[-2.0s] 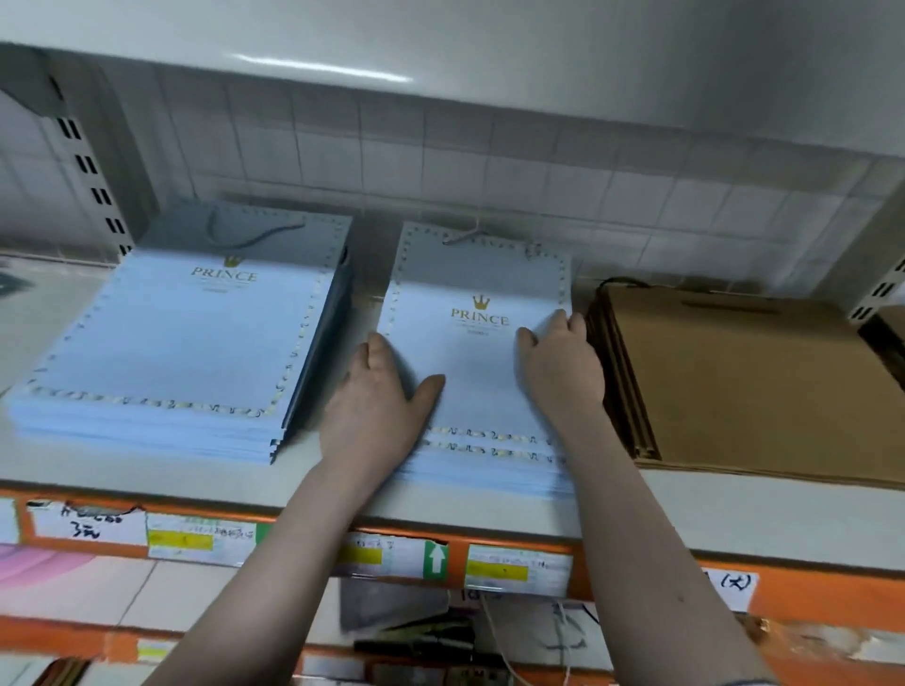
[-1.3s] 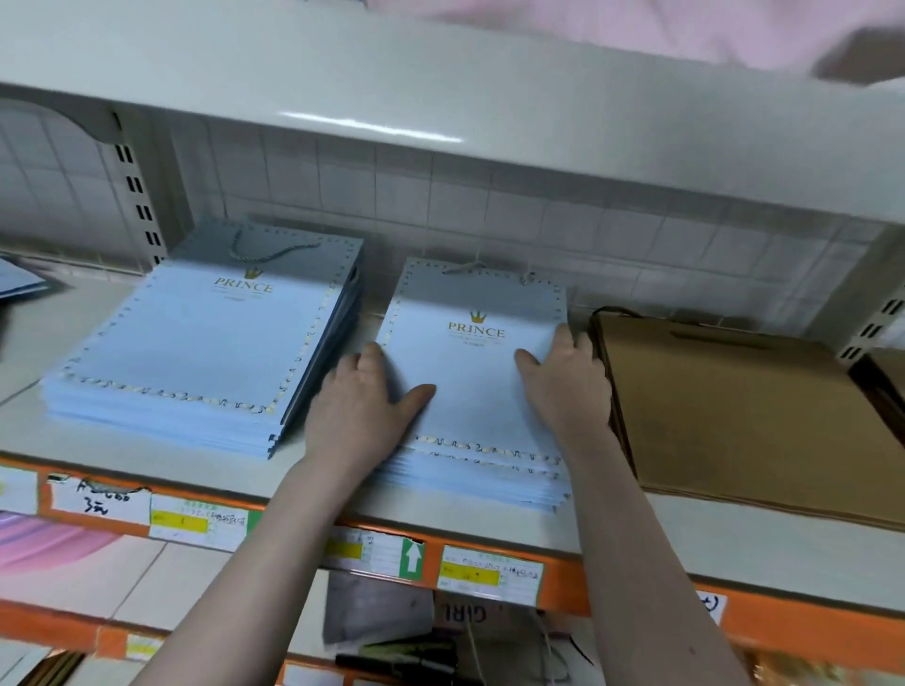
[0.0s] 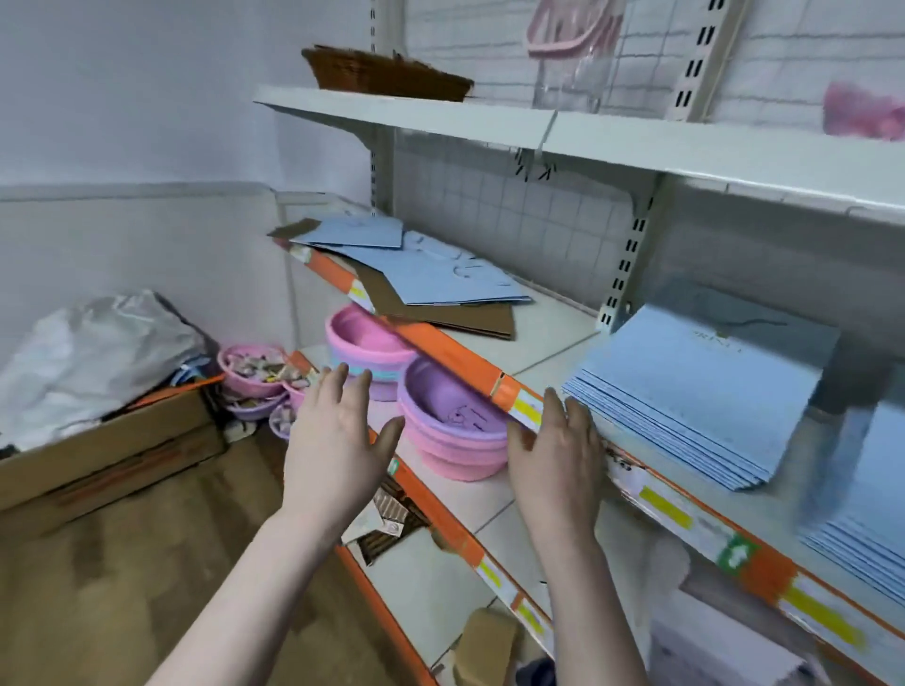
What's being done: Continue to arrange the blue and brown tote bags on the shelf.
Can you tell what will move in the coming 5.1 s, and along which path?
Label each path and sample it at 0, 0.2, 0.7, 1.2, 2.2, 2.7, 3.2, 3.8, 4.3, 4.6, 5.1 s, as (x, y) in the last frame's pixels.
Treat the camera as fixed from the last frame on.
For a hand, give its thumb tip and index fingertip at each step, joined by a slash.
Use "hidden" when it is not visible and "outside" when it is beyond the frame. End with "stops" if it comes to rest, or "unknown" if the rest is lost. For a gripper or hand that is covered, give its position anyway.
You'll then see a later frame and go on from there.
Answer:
large light blue PRINCE gift bag: (455, 280) (455, 280) (455, 280) (455, 280) (437, 284) (438, 266) (452, 299) (565, 328) (686, 343) (690, 345) (686, 354)
left hand: (391, 437)/(360, 394) (333, 393)/(307, 353) (356, 314)/(340, 290) (403, 271)/(394, 250) (409, 273)/(391, 255) (407, 269)/(387, 246) (416, 311)/(394, 295) (520, 344)/(497, 311) (641, 346)/(606, 323) (648, 355)/(614, 335) (645, 367)/(609, 347)
right hand: (516, 428)/(550, 396) (450, 389)/(485, 365) (449, 304)/(479, 289) (459, 273)/(481, 267) (481, 278)/(505, 291) (482, 265)/(508, 260) (502, 301)/(551, 293) (632, 334)/(685, 331) (747, 348)/(783, 350) (745, 354)/(779, 350) (727, 369)/(770, 364)

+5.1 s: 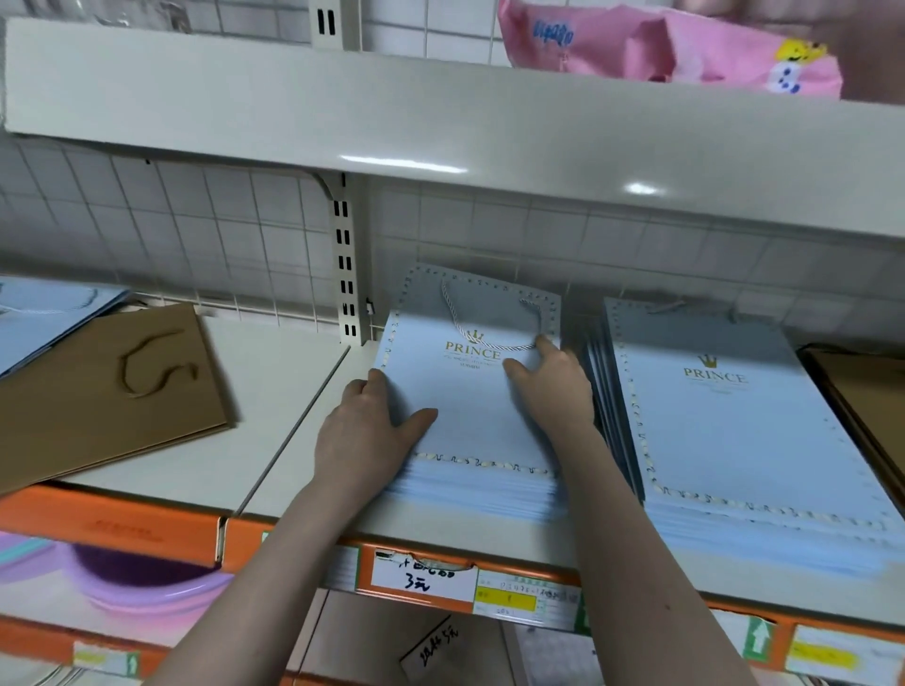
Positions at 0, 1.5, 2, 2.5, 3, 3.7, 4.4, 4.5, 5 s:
large light blue PRINCE gift bag: (470, 372) (461, 347) stops
light blue PRINCE gift bag: outside outside outside outside outside outside (193, 658) (342, 672) (695, 504)
left hand: (432, 402)/(381, 386) outside outside outside outside outside (205, 546)/(197, 445) (325, 555)/(296, 431) (654, 436)/(588, 355)
right hand: (506, 361)/(536, 336) outside/(3, 342) outside outside outside outside outside/(481, 632) outside (805, 561)/(860, 583)

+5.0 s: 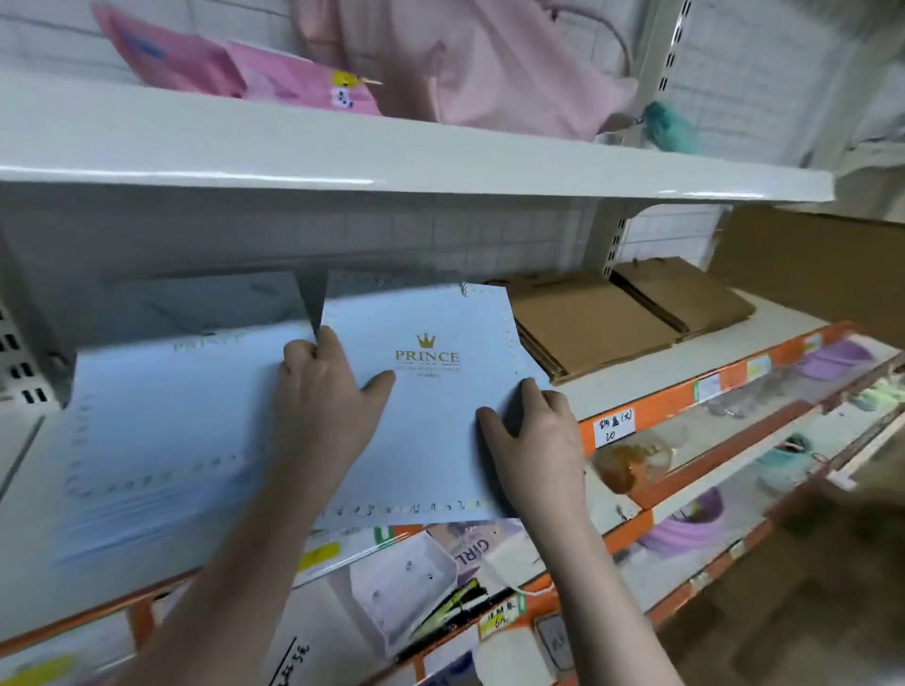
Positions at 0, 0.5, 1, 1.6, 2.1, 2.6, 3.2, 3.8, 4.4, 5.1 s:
light blue PRINCE gift bag: (421, 399) (451, 335) (445, 341) (451, 331) stops
left hand: (387, 367)/(322, 325) (425, 327)/(377, 299) (419, 346)/(372, 338) (427, 324)/(374, 306) (390, 427)/(332, 414) outside unknown
right hand: (489, 405)/(517, 404) (499, 334)/(515, 333) (482, 332)/(494, 317) (496, 326)/(509, 299) (469, 404)/(479, 366) (267, 565)/(284, 483) outside outside outside outside

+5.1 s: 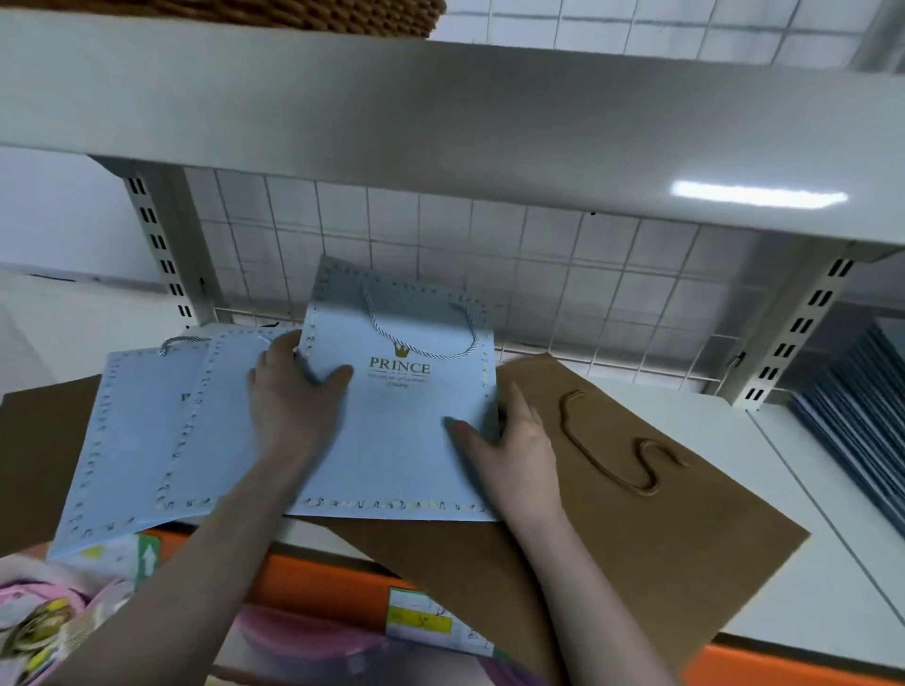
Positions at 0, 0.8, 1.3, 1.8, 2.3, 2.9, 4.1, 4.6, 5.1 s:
large light blue PRINCE gift bag: (399, 396) (523, 471) outside outside outside outside outside stops
left hand: (351, 368)/(319, 339) (489, 417)/(428, 378) (718, 669)/(620, 584) outside outside outside outside/(892, 464) outside/(616, 644) outside
right hand: (445, 419)/(494, 380) (691, 494)/(700, 434) outside outside outside outside outside (834, 657)/(846, 566) (530, 685)/(566, 592)

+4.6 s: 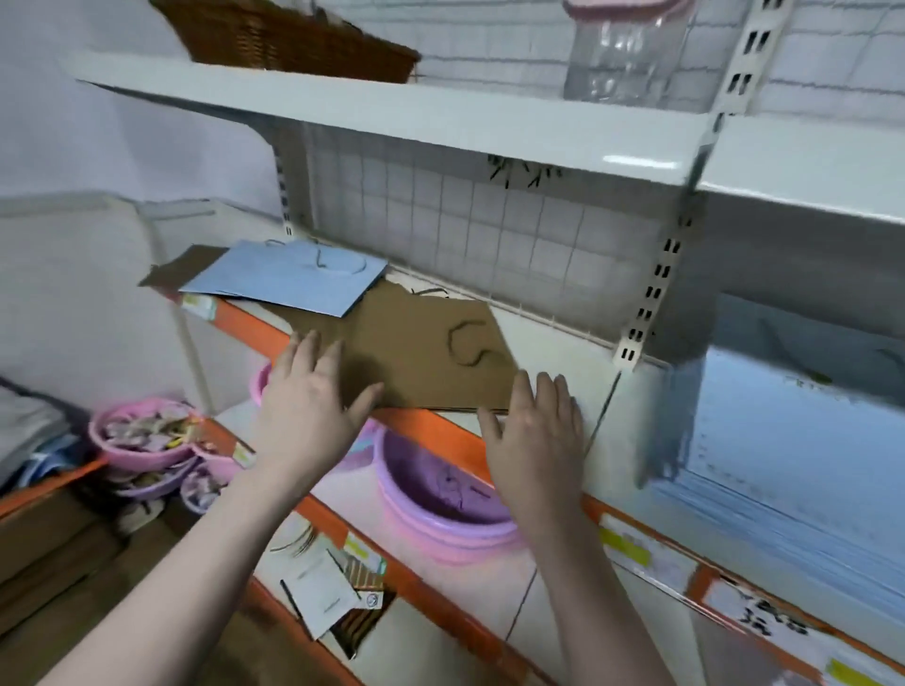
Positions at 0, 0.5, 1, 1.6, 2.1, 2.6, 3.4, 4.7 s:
light blue PRINCE gift bag: (311, 277) (311, 277) (311, 277) (313, 291) (308, 282) (269, 259) (338, 380) outside
left hand: (375, 381)/(331, 341) (207, 344)/(176, 307) (261, 269)/(243, 245) (308, 272)/(282, 266) (290, 258)/(270, 239) (229, 221)/(223, 221) (300, 329)/(292, 289) outside
right hand: (479, 433)/(520, 398) (316, 385)/(354, 356) (313, 279)/(347, 264) (308, 298)/(338, 314) (309, 288)/(344, 273) (291, 264)/(334, 248) (362, 425)/(418, 425) outside

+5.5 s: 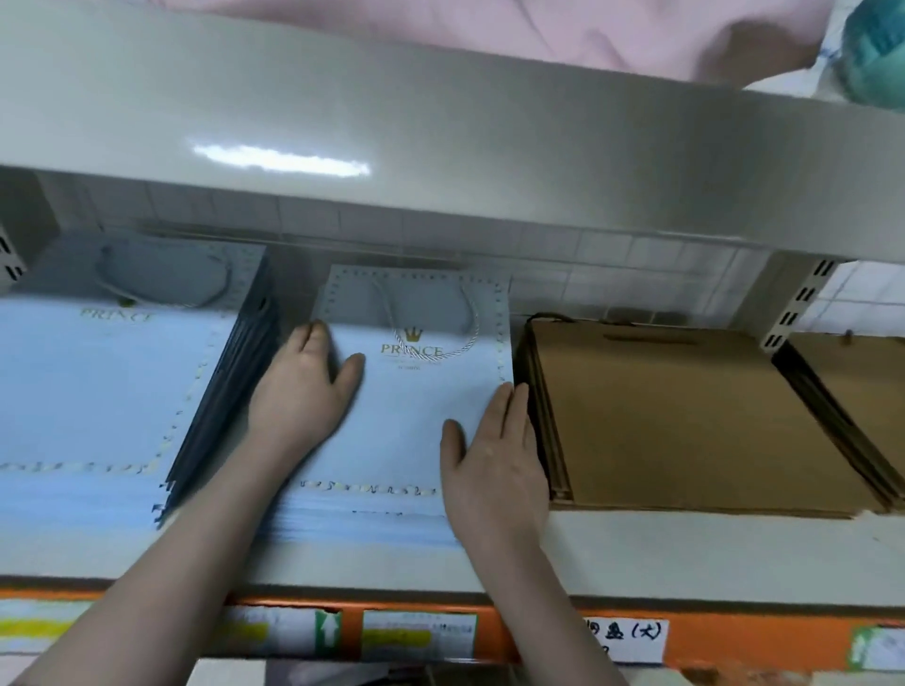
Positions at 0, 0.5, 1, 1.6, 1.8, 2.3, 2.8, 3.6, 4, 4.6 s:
left hand: (355, 354)/(320, 329) (356, 341)/(310, 319) (257, 514)/(181, 486) outside unknown
right hand: (451, 414)/(509, 372) (454, 408)/(505, 360) (425, 540)/(461, 478) outside/(15, 629) outside outside outside outside outside outside

